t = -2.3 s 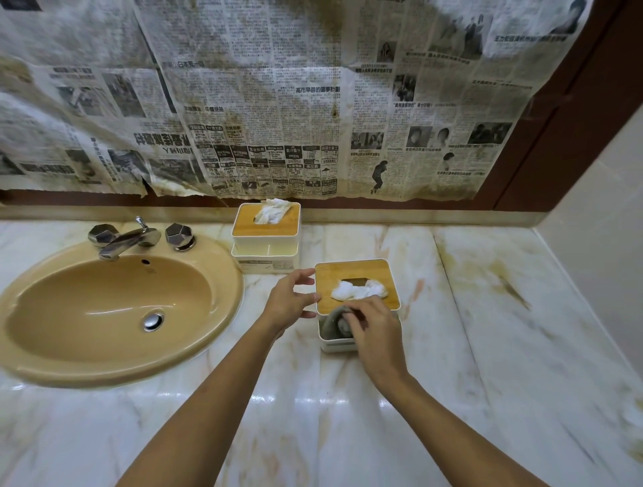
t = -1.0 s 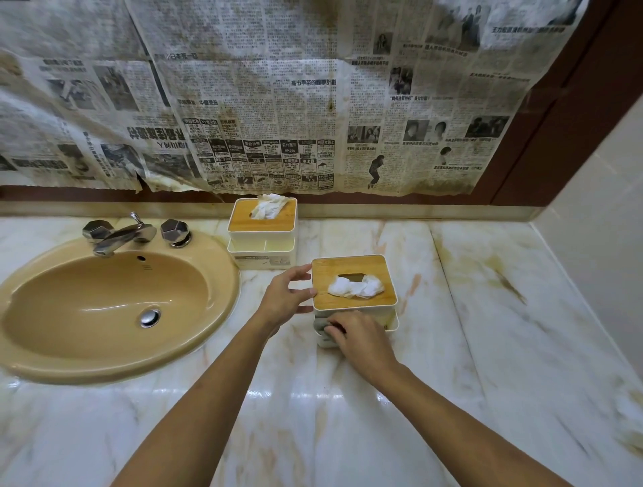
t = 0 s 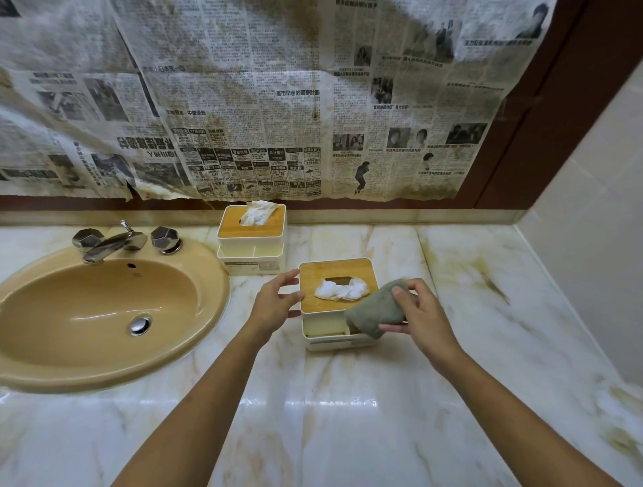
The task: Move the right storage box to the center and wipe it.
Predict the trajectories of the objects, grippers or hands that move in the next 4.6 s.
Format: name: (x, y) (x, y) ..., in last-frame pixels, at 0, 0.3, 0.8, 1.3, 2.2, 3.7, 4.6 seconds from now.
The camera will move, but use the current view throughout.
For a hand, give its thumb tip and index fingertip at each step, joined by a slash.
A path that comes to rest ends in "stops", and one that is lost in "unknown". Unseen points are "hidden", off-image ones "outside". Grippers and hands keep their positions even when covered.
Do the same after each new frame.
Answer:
gray-green cleaning cloth: (378, 309) (372, 319) (364, 321) (360, 317) (361, 316) (369, 297) (363, 298)
left hand: (300, 292)/(298, 269) (299, 292)/(298, 269) (301, 292)/(299, 270) (301, 292)/(299, 270) (301, 293)/(300, 271) (318, 276)/(310, 257) (319, 277)/(310, 255)
right hand: (395, 290)/(392, 290) (373, 325)/(374, 318) (374, 321)/(362, 316) (369, 315)/(365, 309) (369, 311)/(370, 310) (373, 275)/(367, 262) (364, 290)/(366, 264)

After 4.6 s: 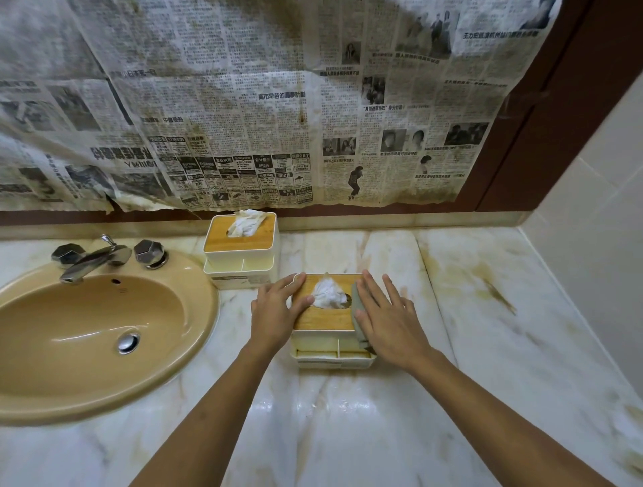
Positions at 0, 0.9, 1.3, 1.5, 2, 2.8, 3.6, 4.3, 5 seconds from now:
white tissue storage box with wooden lid: (331, 318) (335, 319) (329, 330) (330, 339) (331, 328) stops
gray-green cleaning cloth: (359, 315) (371, 302) (379, 314) (386, 330) (384, 339) (373, 322) (351, 341) (350, 327) (347, 313)
left hand: (311, 293)/(302, 269) (311, 291)/(305, 271) (322, 338)/(305, 268) (316, 349)/(308, 274) (305, 299)/(305, 290) (309, 303)/(309, 318) (323, 301)/(313, 280) stops
right hand: (359, 307)/(361, 278) (370, 281)/(360, 270) (381, 292)/(375, 296) (384, 304)/(387, 316) (386, 313)/(392, 334) (372, 309)/(366, 295) (355, 331)/(359, 299) (352, 314)/(354, 286) (351, 298)/(357, 271)

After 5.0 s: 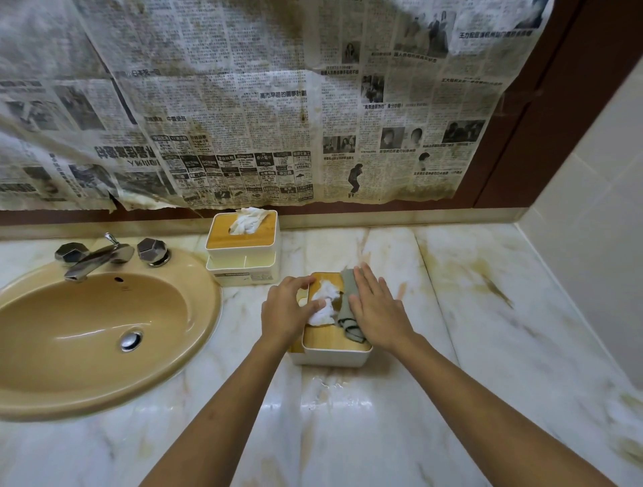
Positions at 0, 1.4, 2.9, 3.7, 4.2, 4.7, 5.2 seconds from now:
white tissue storage box with wooden lid: (332, 320) (343, 337) (331, 325) (333, 326) (339, 330) (342, 335) (343, 338)
gray-green cleaning cloth: (349, 307) (400, 321) (357, 320) (360, 314) (376, 323) (379, 332) (381, 339)
left hand: (324, 297)/(313, 276) (363, 361)/(335, 286) (327, 297)/(321, 293) (328, 298)/(321, 295) (330, 326)/(325, 309) (335, 318)/(334, 317) (339, 366)/(331, 328)
right hand: (353, 293)/(358, 267) (401, 296)/(392, 311) (360, 319)/(353, 293) (360, 304)/(355, 275) (374, 296)/(370, 288) (378, 302)/(380, 297) (381, 306)/(383, 303)

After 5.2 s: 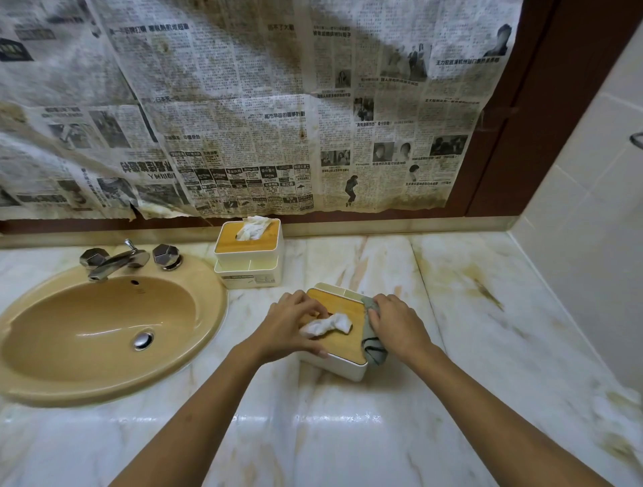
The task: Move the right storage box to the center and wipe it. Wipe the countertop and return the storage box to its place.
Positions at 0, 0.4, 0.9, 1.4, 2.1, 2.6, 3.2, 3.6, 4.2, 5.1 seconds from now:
white tissue storage box with wooden lid: (337, 332) (345, 328) (341, 329) (341, 324) (338, 323) (344, 322) (349, 321) (343, 318) stops
gray-green cleaning cloth: (373, 334) (391, 346) (357, 322) (352, 301) (354, 312) (357, 298) (398, 319) (400, 337) (400, 338) (382, 276)
left hand: (331, 356)/(325, 323) (307, 311)/(315, 309) (329, 309)/(303, 294) (325, 299)/(313, 277) (320, 299)/(312, 276) (325, 292)/(313, 277) (314, 321)/(302, 288) (313, 301)/(304, 288) (331, 275)/(327, 282) (375, 283)/(367, 270)
right hand: (372, 303)/(375, 302) (383, 311)/(389, 320) (359, 317)/(356, 294) (353, 292)/(353, 269) (354, 313)/(356, 285) (358, 285)/(344, 269) (386, 286)/(386, 295) (386, 304)/(388, 317) (386, 307)/(386, 312) (397, 262)/(394, 242)

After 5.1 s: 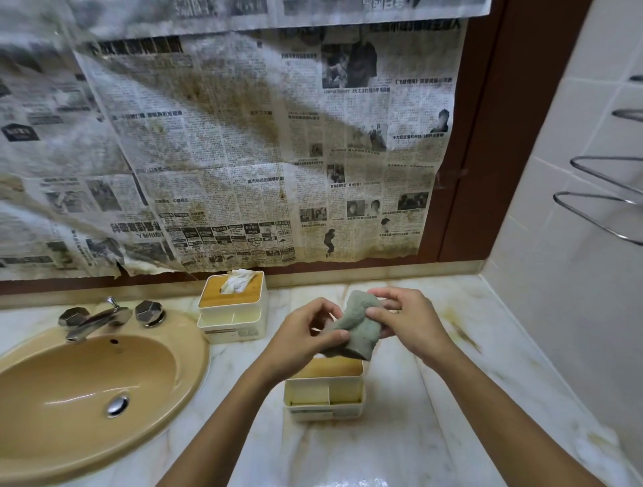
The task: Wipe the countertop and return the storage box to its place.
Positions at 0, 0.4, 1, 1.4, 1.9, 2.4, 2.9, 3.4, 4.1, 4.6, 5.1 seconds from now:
gray-green cleaning cloth: (356, 325) (353, 315) (398, 324) (452, 369) (443, 371) (449, 325) (421, 363) (439, 304) (410, 371) (398, 419) (405, 421)
left hand: (349, 333)/(341, 321) (346, 300)/(337, 297) (378, 310)/(368, 307) (428, 343)/(419, 342) (384, 319)/(380, 300) (377, 316)/(378, 294) (377, 317)/(378, 294) (377, 316)/(377, 294) (380, 316)/(379, 311) (337, 320)/(343, 316) (291, 331)/(281, 332)
right hand: (370, 311)/(366, 293) (367, 295)/(358, 279) (415, 299)/(410, 283) (475, 346)/(461, 340) (431, 354)/(457, 339) (425, 308)/(445, 294) (403, 354)/(404, 330) (419, 293)/(429, 280) (408, 373)/(400, 354) (405, 434)/(385, 417) (355, 341)/(353, 346)

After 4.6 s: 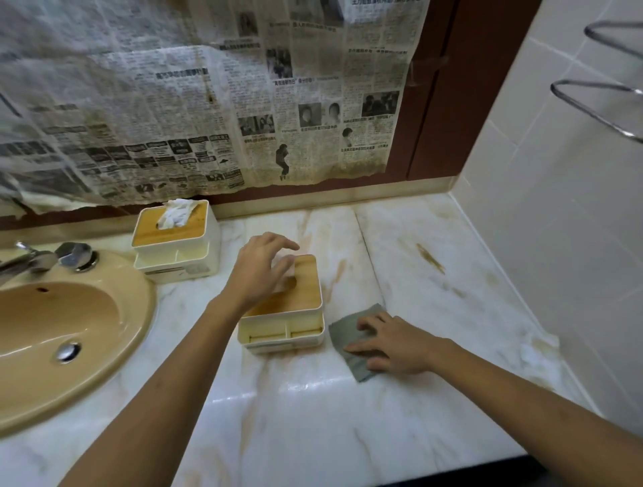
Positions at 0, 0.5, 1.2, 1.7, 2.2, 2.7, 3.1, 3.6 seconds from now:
white tissue storage box with wooden lid: (283, 303) (281, 301) (347, 222) (382, 212) (388, 208) stops
gray-green cleaning cloth: (360, 340) (367, 341) (367, 341) (367, 341) (367, 341) (367, 341) (356, 356) (309, 376)
left hand: (291, 252)/(298, 248) (240, 267)/(231, 268) (302, 208)/(310, 208) (343, 204)/(356, 199) (353, 201)/(367, 194) (352, 293)/(337, 295) (336, 340)/(328, 337) (275, 367)/(276, 360)
right hand: (365, 357)/(346, 342) (312, 274)/(312, 278) (379, 199)/(370, 204) (409, 196)/(401, 203) (414, 198)/(404, 196) (405, 267)/(400, 265) (356, 331)/(360, 327) (327, 368)/(328, 359)

